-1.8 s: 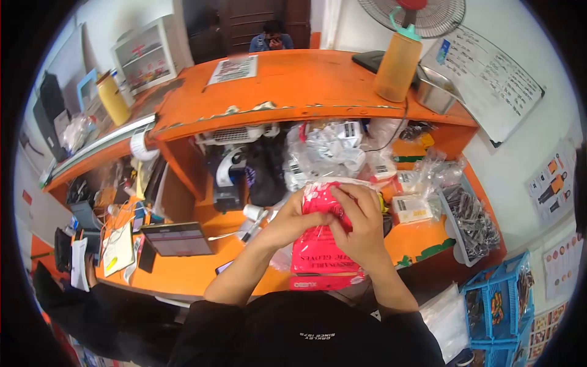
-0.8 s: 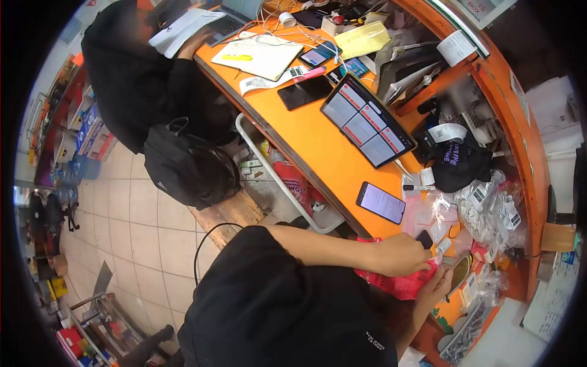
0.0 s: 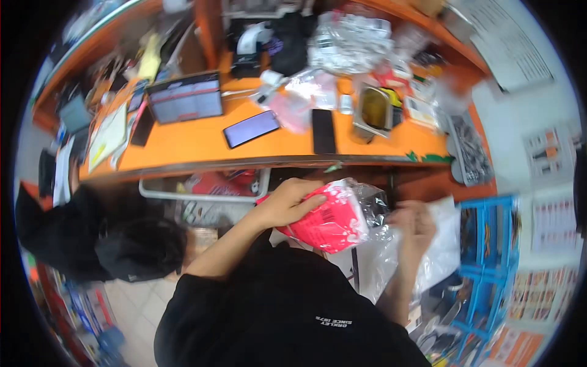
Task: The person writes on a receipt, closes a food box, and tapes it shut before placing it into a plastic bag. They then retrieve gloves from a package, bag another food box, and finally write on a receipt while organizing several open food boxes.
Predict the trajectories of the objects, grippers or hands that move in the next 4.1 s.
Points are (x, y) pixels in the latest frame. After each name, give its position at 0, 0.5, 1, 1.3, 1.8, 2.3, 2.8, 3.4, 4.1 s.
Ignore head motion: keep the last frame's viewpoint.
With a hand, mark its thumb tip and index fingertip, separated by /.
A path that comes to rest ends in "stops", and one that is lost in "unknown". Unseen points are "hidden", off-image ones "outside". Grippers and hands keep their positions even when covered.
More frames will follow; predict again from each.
red disposable glove package: (323, 220) (361, 199) (394, 120) (362, 67) (336, 21) (355, 28) (377, 28) (402, 38) (402, 38)
translucent plastic gloves: hidden hidden (432, 126) (459, 125) (470, 160) (497, 259) (486, 216) (490, 219) (490, 219)
clear plastic bag: hidden (419, 267) (419, 267) (419, 267) (419, 267) (419, 267) (419, 267) (426, 271) (390, 273)
left hand: (325, 201)/(319, 199) (347, 190)/(355, 181) (386, 133)/(396, 89) (367, 56)/(381, 41) (355, 27)/(354, 17) (356, 19)/(357, 23) (366, 27)/(359, 13) (441, 224)/(447, 218) (389, 269)/(392, 273)
right hand: (400, 209)/(398, 205) (389, 200)/(397, 187) (421, 131)/(417, 130) (480, 147)/(476, 139) (482, 185)/(478, 179) (488, 246)/(494, 249) (480, 213)/(479, 216) (440, 248)/(443, 236) (404, 327)/(427, 337)

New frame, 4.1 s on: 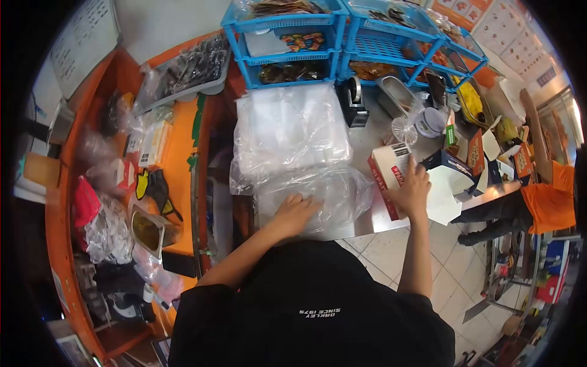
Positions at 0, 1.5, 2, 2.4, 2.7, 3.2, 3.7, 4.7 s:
red and white food box: (392, 178) (310, 180) (320, 168) (314, 201) (314, 207) (311, 201) (314, 195) (316, 215)
clear plastic bag: (316, 197) (297, 213) (304, 207) (298, 201) (300, 198) (308, 202) (324, 192) (320, 224)
left hand: (303, 212)/(311, 207) (285, 215)/(288, 209) (294, 213)/(275, 183) (264, 199)/(248, 176) (272, 185)/(270, 177) (303, 198)/(293, 198) (231, 196)/(232, 192) (244, 207)/(246, 196)
right hand: (388, 192)/(414, 154) (328, 209)/(318, 155) (329, 199)/(325, 147) (327, 222)/(299, 190) (328, 228)/(298, 197) (319, 214)/(314, 181) (414, 175)/(413, 160) (453, 244)/(438, 205)

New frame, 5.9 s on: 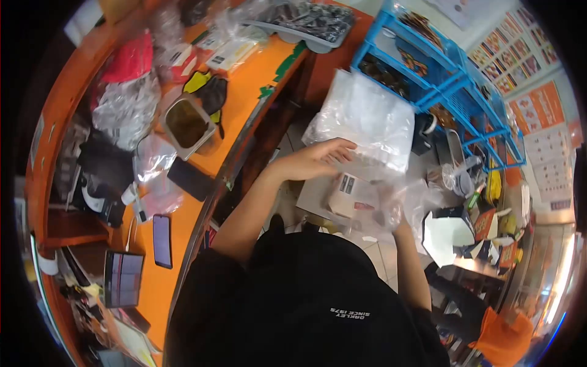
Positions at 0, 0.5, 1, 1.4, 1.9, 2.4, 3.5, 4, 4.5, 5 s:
red and white food box: (354, 197) (359, 198) (363, 186) (369, 180) (359, 184) (387, 197) (362, 213) (369, 230) (401, 182) (414, 176)
clear plastic bag: (381, 202) (384, 207) (388, 196) (390, 190) (382, 189) (381, 203) (370, 201) (367, 198) (381, 131) (393, 134)
left hand: (338, 169)/(354, 148) (327, 162)/(331, 158) (366, 229)/(373, 221) (355, 219)/(355, 217) (358, 235)/(360, 232) (375, 179)/(386, 162) (364, 228)/(368, 204) (382, 222)/(373, 223) (399, 142)/(382, 141) (404, 126)/(401, 132)
right hand: (370, 202)/(376, 181) (359, 219)/(376, 180) (365, 203)/(378, 168) (369, 200)/(382, 165) (364, 202)/(376, 170) (403, 224)/(413, 221) (381, 169)/(375, 163) (373, 167)/(377, 163) (396, 198)/(431, 180) (399, 180)/(442, 159)

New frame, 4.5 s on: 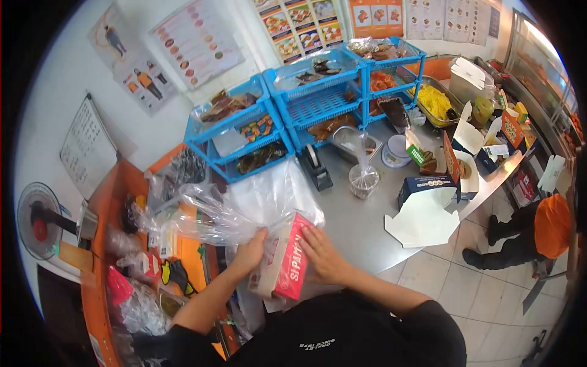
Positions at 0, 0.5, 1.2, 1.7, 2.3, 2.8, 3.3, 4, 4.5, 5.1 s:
red and white food box: (286, 257) (280, 251) (289, 264) (296, 262) (298, 263) (297, 263) (297, 263) (294, 269) stops
clear plastic bag: (243, 237) (241, 239) (277, 270) (287, 264) (288, 270) (288, 269) (287, 267) (295, 279) stops
thin plastic tie: hidden hidden hidden hidden hidden hidden (359, 124) (297, 240) (291, 241) hidden
left hand: (263, 229)/(263, 233) (242, 225)/(252, 225) (277, 267)/(277, 257) (291, 262)/(291, 257) (293, 261)/(291, 256) (296, 263)/(292, 254) (295, 263)/(294, 259) (285, 270)/(280, 253) (293, 271)/(295, 263) (288, 268)/(285, 259)
right hand: (300, 267)/(299, 237) (273, 264)/(287, 214) (377, 138)/(374, 142) (346, 142)/(347, 143) (349, 142)/(354, 140) (349, 145)/(352, 143) (358, 119)/(360, 117) (300, 238)/(300, 235) (298, 257)/(283, 235) (307, 257)/(304, 252)

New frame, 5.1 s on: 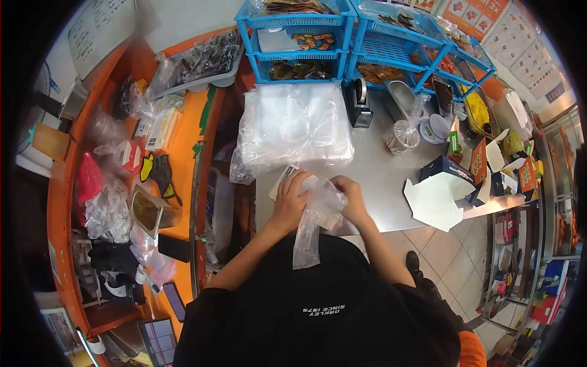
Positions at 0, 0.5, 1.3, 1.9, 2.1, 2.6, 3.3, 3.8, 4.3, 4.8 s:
red and white food box: (307, 195) (303, 192) (328, 195) (328, 195) (328, 195) (333, 196) (213, 145) (178, 125) (180, 125) (182, 119)
clear plastic bag: (314, 209) (331, 197) (303, 188) (303, 193) (306, 189) (320, 188) (199, 147) (187, 123) (176, 122) (175, 115)
left hand: (310, 194)/(310, 183) (311, 198)/(314, 187) (319, 191)/(323, 188) (320, 194)/(323, 191) (322, 199)/(321, 196) (321, 188)/(320, 186) (189, 132)/(189, 134) (192, 130)/(178, 118) (172, 125)/(154, 118) (395, 192)/(401, 177)
right hand: (330, 189)/(329, 182) (324, 194)/(323, 180) (329, 195)/(328, 194) (327, 194)/(330, 194) (326, 193)/(333, 190) (339, 207)/(340, 206) (343, 184)/(345, 185) (339, 214)/(340, 215) (392, 215)/(388, 225) (480, 218)/(478, 218)

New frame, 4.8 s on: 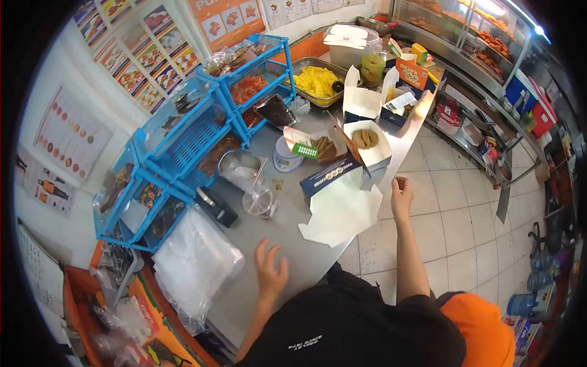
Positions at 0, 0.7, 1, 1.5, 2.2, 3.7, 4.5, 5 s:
empty navy food box with white lid: (338, 198) (325, 192) (325, 199) (317, 199) (320, 189) (314, 182) stops
white printed receipt: (400, 102) (400, 102) (400, 102) (400, 102) (400, 102) (333, 101) stops
small clear sauce cup: hidden hidden hidden hidden hidden (403, 94) (418, 101) (426, 111)
left hand: (285, 258)/(277, 244) (301, 186)/(294, 168) (298, 188)/(289, 169) (302, 207)/(278, 195) (292, 184)/(269, 174) (359, 58)/(375, 65) (349, 56)/(368, 61) (350, 56)/(369, 60)
right hand: (394, 177)/(394, 177) (346, 172)/(345, 161) (332, 174)/(328, 167) (334, 177)/(334, 164) (399, 154)/(398, 155) (403, 94)/(412, 99) (415, 100)/(423, 104) (429, 109)/(429, 112)

